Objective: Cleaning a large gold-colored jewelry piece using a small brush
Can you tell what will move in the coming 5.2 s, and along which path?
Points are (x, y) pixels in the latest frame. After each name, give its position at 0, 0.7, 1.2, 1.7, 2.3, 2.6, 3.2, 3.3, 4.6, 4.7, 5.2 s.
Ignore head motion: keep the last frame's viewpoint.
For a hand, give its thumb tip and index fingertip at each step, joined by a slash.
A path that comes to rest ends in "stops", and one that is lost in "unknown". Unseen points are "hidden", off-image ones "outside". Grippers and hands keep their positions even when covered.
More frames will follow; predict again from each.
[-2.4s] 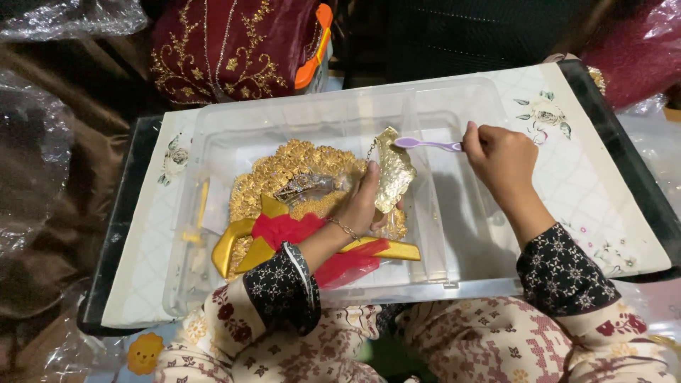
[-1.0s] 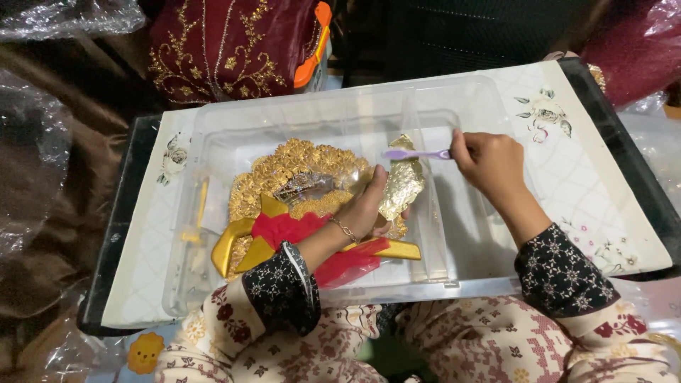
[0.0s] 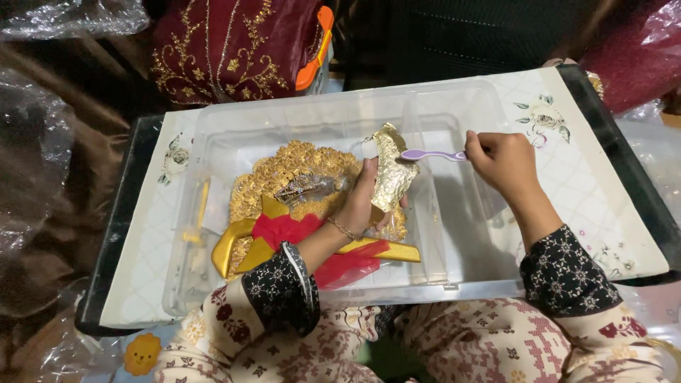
curved gold jewelry piece: (393, 172) (392, 178) (392, 182) (391, 186) (394, 200) (397, 202) (396, 198) (397, 198) (403, 209) (406, 209) (408, 209)
purple toothbrush: (444, 155) (445, 155) (418, 186) (416, 192) (429, 161) (435, 159) (431, 168) (432, 169) (434, 168) (445, 151) (432, 173)
left hand: (362, 156)/(401, 161) (370, 156)/(384, 165) (365, 158)/(369, 161) (364, 161)/(389, 177) (377, 154)/(404, 165) (387, 171)/(401, 168) (385, 173)/(391, 169) (386, 172)/(394, 176) (395, 192)/(403, 172) (400, 194)/(403, 171) (403, 196)/(409, 170)
right hand: (468, 138)/(474, 160) (469, 138)/(478, 157) (442, 160)/(453, 174) (434, 166)/(452, 173) (460, 136)/(477, 162) (468, 134)/(482, 160) (461, 141)/(480, 167) (461, 142)/(481, 165) (464, 137)/(484, 162) (479, 128)/(495, 159) (457, 144)/(473, 167)

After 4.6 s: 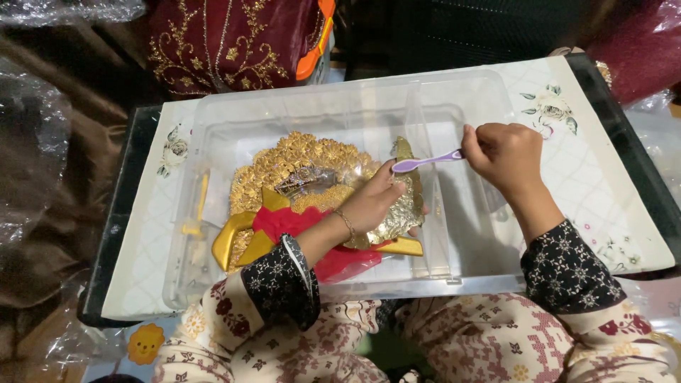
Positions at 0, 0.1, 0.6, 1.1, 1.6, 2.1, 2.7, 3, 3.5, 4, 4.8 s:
purple toothbrush: (435, 160) (446, 142) (434, 165) (444, 139) (434, 164) (446, 148) (431, 161) (442, 149) (440, 146) (431, 161) (428, 166)
right hand: (466, 128)/(487, 154) (482, 119)/(497, 150) (459, 135)/(476, 159) (480, 119)/(487, 152) (462, 137)/(466, 150) (476, 127)/(480, 149) (460, 138)/(465, 157) (470, 130)/(475, 154) (466, 134)/(473, 161) (460, 142)/(463, 158) (454, 146)/(457, 165)

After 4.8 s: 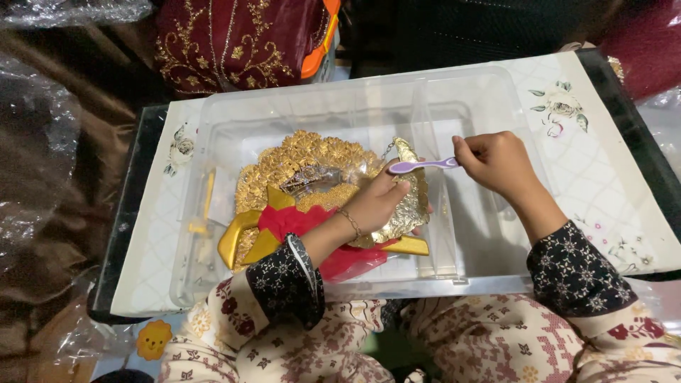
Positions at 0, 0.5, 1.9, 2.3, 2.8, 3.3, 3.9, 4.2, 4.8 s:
purple toothbrush: (432, 164) (450, 140) (450, 147) (436, 158) (444, 143) (430, 155) (433, 161) (441, 150) (445, 144)
right hand: (459, 144)/(461, 162) (479, 126)/(483, 150) (480, 130)/(485, 152) (465, 138)/(470, 153) (475, 126)/(480, 150) (460, 132)/(470, 154) (460, 140)/(462, 153) (468, 135)/(470, 149) (475, 130)/(477, 145)

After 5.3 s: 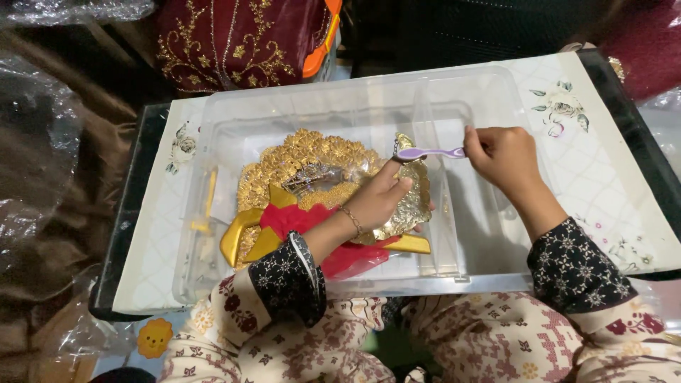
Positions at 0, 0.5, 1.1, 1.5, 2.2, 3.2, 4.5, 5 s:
purple toothbrush: (439, 152) (447, 134) (435, 154) (442, 144) (444, 154) (439, 159) (445, 145) (442, 148)
right hand: (468, 134)/(471, 145) (481, 119)/(487, 149) (464, 130)/(477, 158) (473, 125)/(481, 152) (473, 134)/(475, 144) (466, 136)/(467, 146) (475, 126)/(479, 149) (473, 126)/(479, 152)

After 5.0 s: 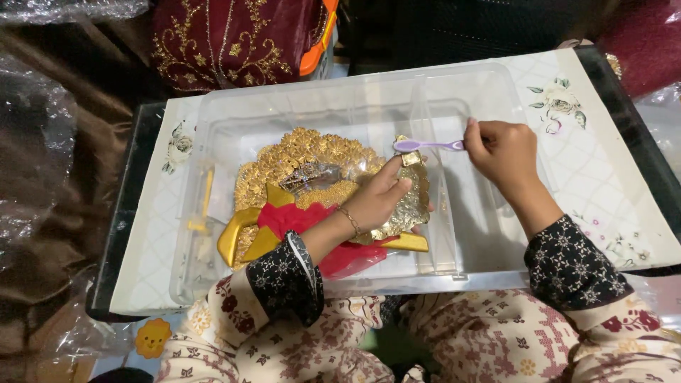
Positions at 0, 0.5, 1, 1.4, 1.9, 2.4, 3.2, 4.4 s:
left hand: (402, 181)/(410, 159) (396, 185)/(403, 160) (401, 178)/(411, 153) (399, 178)/(411, 157) (405, 176)/(416, 156) (401, 181)/(410, 175) (401, 183)/(408, 159) (401, 181)/(412, 164)

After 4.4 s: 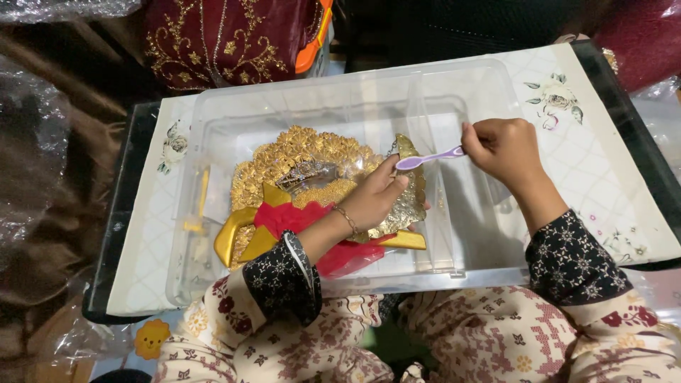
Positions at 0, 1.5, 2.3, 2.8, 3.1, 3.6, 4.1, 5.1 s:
curved gold jewelry piece: (410, 191) (412, 193) (410, 193) (410, 191) (410, 191) (411, 193) (394, 187) (380, 176)
purple toothbrush: (438, 155) (444, 135) (432, 154) (443, 150) (444, 142) (437, 141) (430, 156) (426, 175)
left hand: (400, 179)/(411, 161) (405, 184)/(400, 155) (404, 181)/(412, 162) (399, 177)/(411, 155) (400, 178)/(410, 155) (404, 178)/(412, 160) (387, 155)/(383, 146) (356, 135)/(364, 135)
right hand: (466, 126)/(474, 148) (478, 111)/(487, 144) (462, 126)/(467, 149) (475, 124)/(480, 145) (474, 120)/(476, 139) (466, 119)/(473, 142) (460, 129)/(467, 141) (448, 146)/(458, 161)

